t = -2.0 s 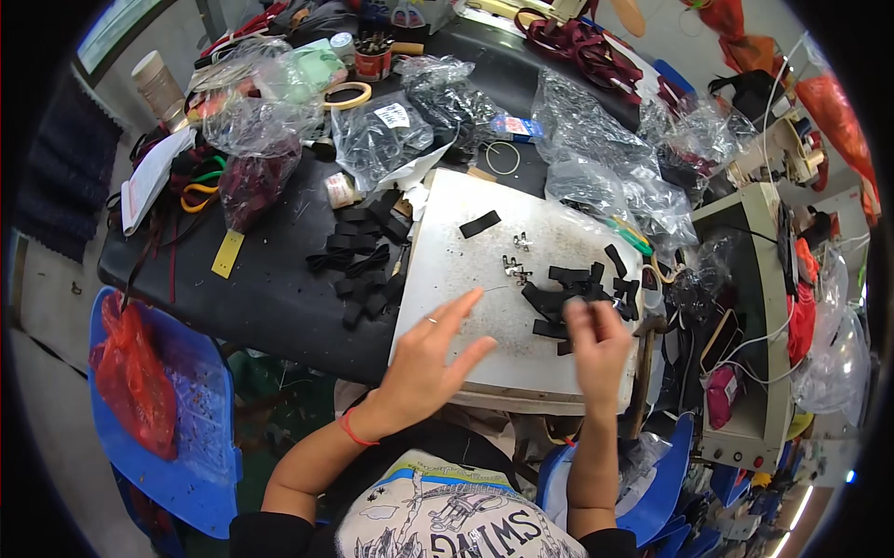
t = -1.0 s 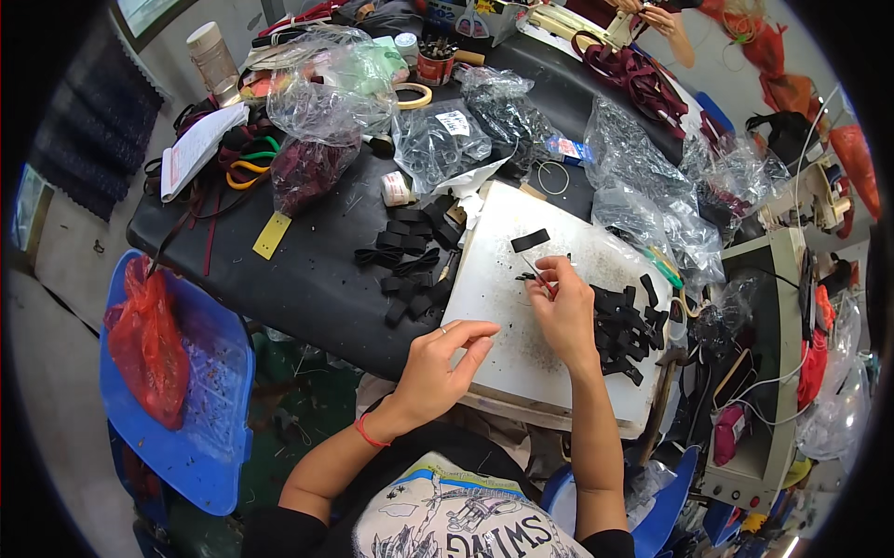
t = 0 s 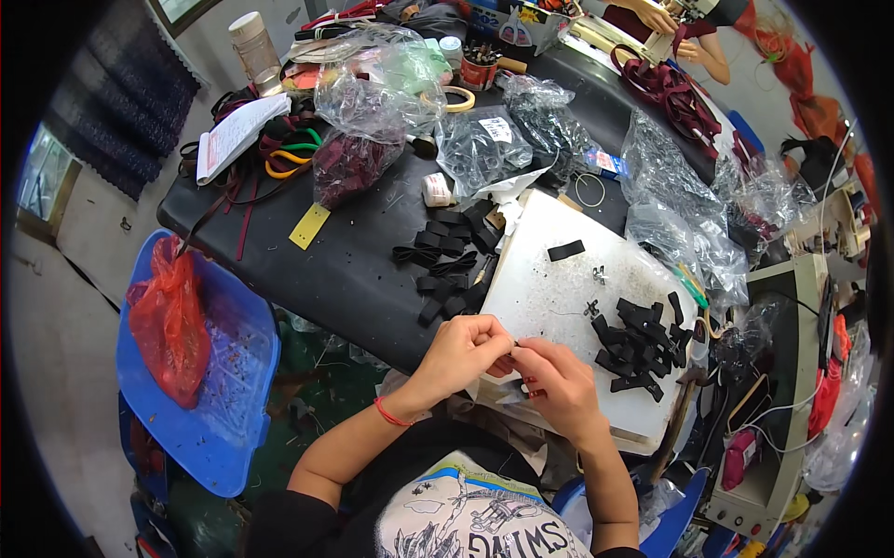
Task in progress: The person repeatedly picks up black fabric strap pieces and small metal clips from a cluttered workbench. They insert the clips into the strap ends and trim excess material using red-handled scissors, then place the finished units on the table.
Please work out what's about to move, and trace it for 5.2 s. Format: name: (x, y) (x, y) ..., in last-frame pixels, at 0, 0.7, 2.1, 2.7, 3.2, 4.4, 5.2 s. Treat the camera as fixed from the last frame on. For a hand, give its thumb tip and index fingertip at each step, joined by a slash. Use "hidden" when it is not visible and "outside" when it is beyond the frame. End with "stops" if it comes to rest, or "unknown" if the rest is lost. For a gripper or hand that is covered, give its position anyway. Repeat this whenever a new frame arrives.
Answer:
red-handled scissors: (532, 389) (558, 355) (559, 357) (563, 348) (568, 339) (561, 363) (528, 370)
small metal clip: (515, 343) (530, 346) (519, 368) hidden hidden hidden hidden
left hand: (508, 341)/(510, 349) (450, 292)/(458, 279) (509, 371)/(518, 350) (514, 375)/(519, 354) (513, 380)/(533, 356) (507, 362)/(526, 348) (494, 357)/(508, 339)
right hand: (537, 372)/(523, 343) (540, 356)/(542, 344) (523, 373)/(525, 351) (539, 351)/(533, 341) (543, 340)/(537, 350) (529, 370)/(538, 354) (519, 377)/(534, 362)

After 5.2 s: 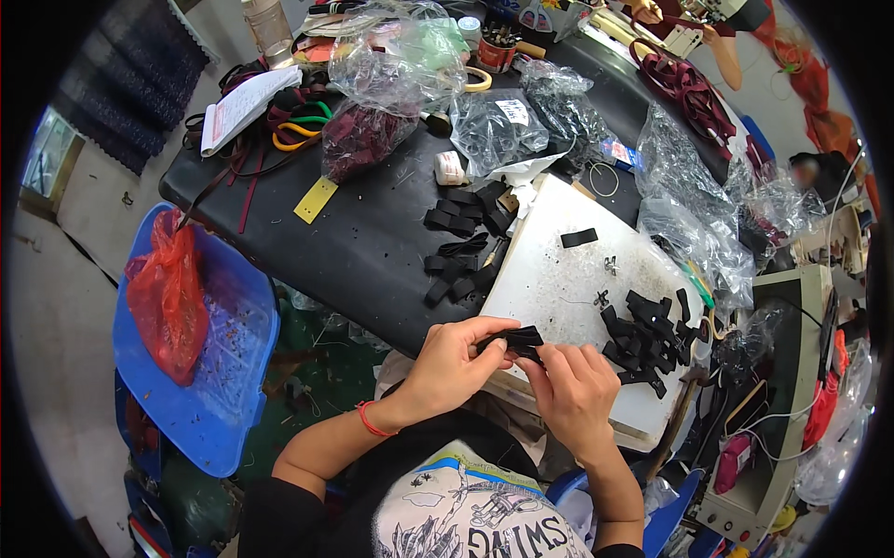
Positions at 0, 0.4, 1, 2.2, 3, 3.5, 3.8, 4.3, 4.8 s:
red-handled scissors: (535, 357) (554, 364) hidden (594, 297) (539, 367) (524, 366) (544, 354) (560, 367) (565, 418)
black fabric strap bow: (441, 287) (441, 287) (441, 287) (441, 287) (441, 287) (441, 287) (441, 287) (437, 276) (538, 356)
small metal clip: (602, 299) (602, 299) (602, 299) (589, 289) (536, 330) (517, 327) (529, 325) (538, 335) (537, 375)
left hand: (500, 342)/(515, 325) (504, 344)/(520, 323) (505, 358)/(524, 334) (537, 335)/(545, 325) (527, 318)/(541, 339) (513, 318)/(531, 335) (482, 303)/(494, 315) (434, 282)/(434, 274) (526, 362)/(536, 348)
right hand: (525, 364)/(542, 349) (531, 355)/(541, 360) (533, 361)/(545, 371) (589, 307)/(591, 296) (545, 354)/(545, 321) (534, 358)/(526, 318) (545, 352)/(540, 314) (556, 361)/(546, 335) (544, 389)/(544, 374)

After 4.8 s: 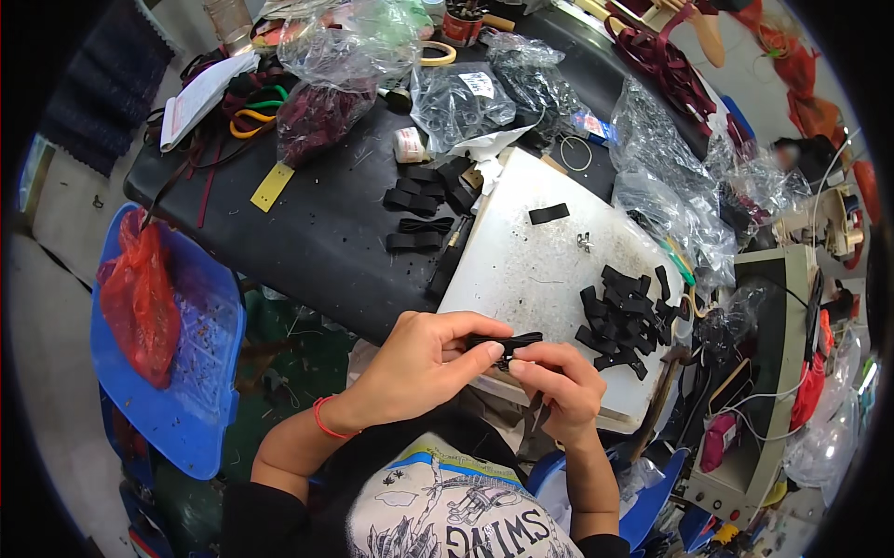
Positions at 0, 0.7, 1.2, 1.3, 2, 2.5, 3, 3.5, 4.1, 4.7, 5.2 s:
red-handled scissors: (538, 406) (556, 351) (555, 342) (558, 342) (534, 369) (495, 341) (513, 348) (511, 350) (524, 356) (559, 327) (609, 325)
black fabric strap bow: (506, 342) (494, 343) (497, 347) (496, 351) (493, 359) (477, 323) (480, 325) (478, 322) (478, 335) (490, 326) (498, 361)
small metal clip: (504, 363) (499, 355) hidden hidden hidden hidden hidden hidden hidden (506, 328) hidden
left hand: (492, 348)/(504, 333) (489, 360)/(500, 334) (495, 365)/(501, 333) (494, 362)/(506, 334) (470, 335)/(493, 345) (465, 331)/(478, 307) (465, 334)/(480, 315) (463, 328)/(477, 309) (471, 346)/(482, 322) (484, 344)/(494, 302) (478, 351)/(490, 328)
right hand: (515, 375)/(513, 361) (523, 354)/(525, 316) (507, 356)/(509, 338) (511, 355)/(510, 339) (493, 364)/(501, 329) (492, 346)/(505, 334) (495, 341)/(512, 347) (493, 350)/(506, 341) (498, 343)/(512, 353) (521, 327)/(511, 313) (502, 377)/(494, 345)

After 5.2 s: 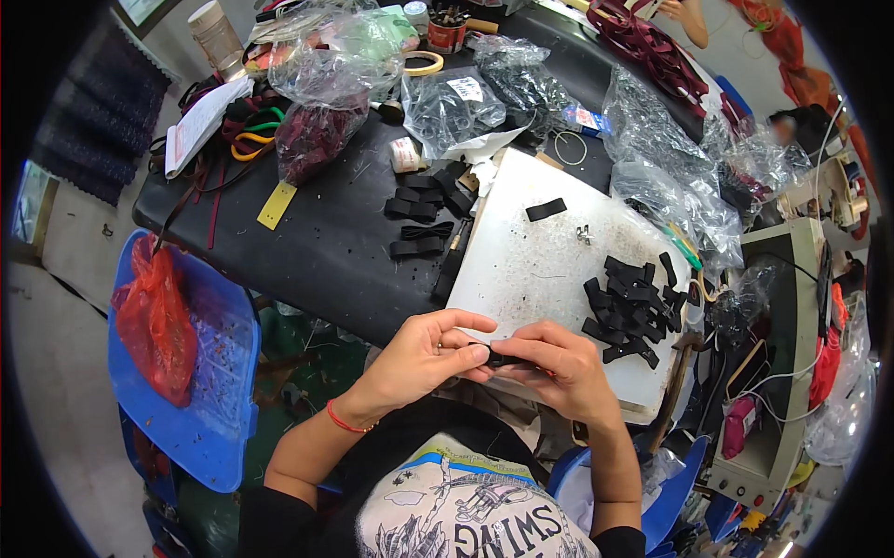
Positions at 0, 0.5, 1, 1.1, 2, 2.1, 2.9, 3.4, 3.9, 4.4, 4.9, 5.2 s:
red-handled scissors: (615, 316) (654, 312) (568, 227) (552, 240) (496, 371) (506, 363) (526, 379) (544, 368) (558, 330) (556, 338) (550, 334) (519, 349)
black fabric strap bow: (506, 359) (640, 298) hidden hidden hidden hidden hidden hidden hidden hidden hidden hidden
black fabric strap bow: (416, 248) (416, 248) (416, 248) (416, 248) (416, 248) (416, 248) (485, 321) (501, 333) (501, 335) (501, 342) (498, 343) (478, 314)
small metal clip: (584, 234) (584, 234) (579, 223) (548, 231) (494, 318) (496, 319) (485, 349) (505, 347) hidden hidden hidden hidden
left hand: (485, 350)/(496, 326) (503, 258)/(514, 247) (505, 263)/(512, 248) (498, 281)/(506, 271) (489, 311)/(499, 318) (485, 308)/(494, 315) (468, 328)/(479, 310) (498, 353)/(506, 326) (493, 350)/(500, 322) (494, 355)/(496, 332) (466, 322)/(499, 347) (466, 324)/(481, 305)
right hand: (511, 374)/(500, 343) (643, 310)/(657, 293) (571, 236)/(574, 237) (553, 257)/(551, 252) (514, 350)/(495, 319) (521, 339)/(507, 309) (528, 359)/(504, 343) (536, 356)/(515, 340) (509, 351)/(513, 322) (509, 346)/(510, 333) (509, 343)/(512, 327) (502, 358)/(517, 330)

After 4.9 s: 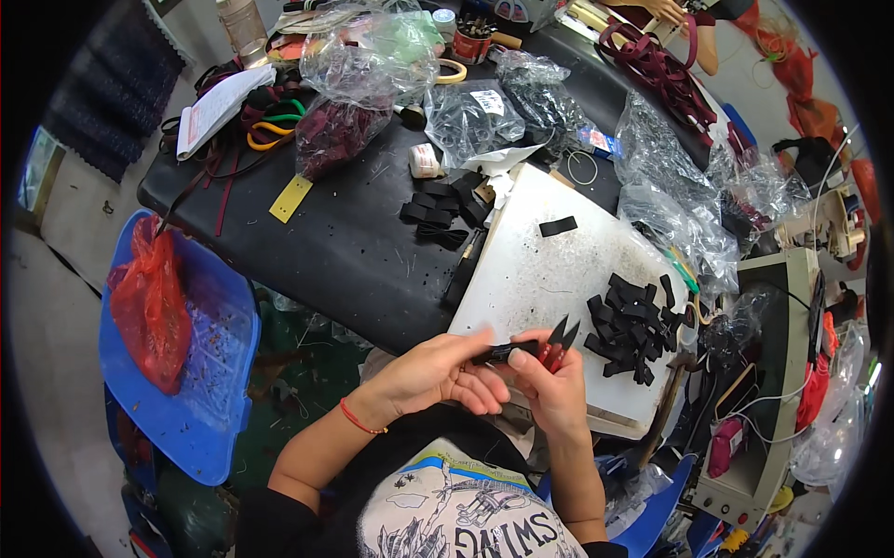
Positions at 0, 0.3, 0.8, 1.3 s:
red-handled scissors: (556, 346) (525, 359) (519, 359) (595, 355)
black fabric strap bow: (506, 352) (488, 322) (488, 339) (514, 326)
left hand: (477, 329)/(506, 356) (476, 332)/(490, 315) (474, 345)/(484, 328) (514, 333)/(509, 316)
right hand: (517, 352)/(519, 337) (508, 367)/(525, 341) (500, 356)/(510, 356) (581, 338)/(590, 339)

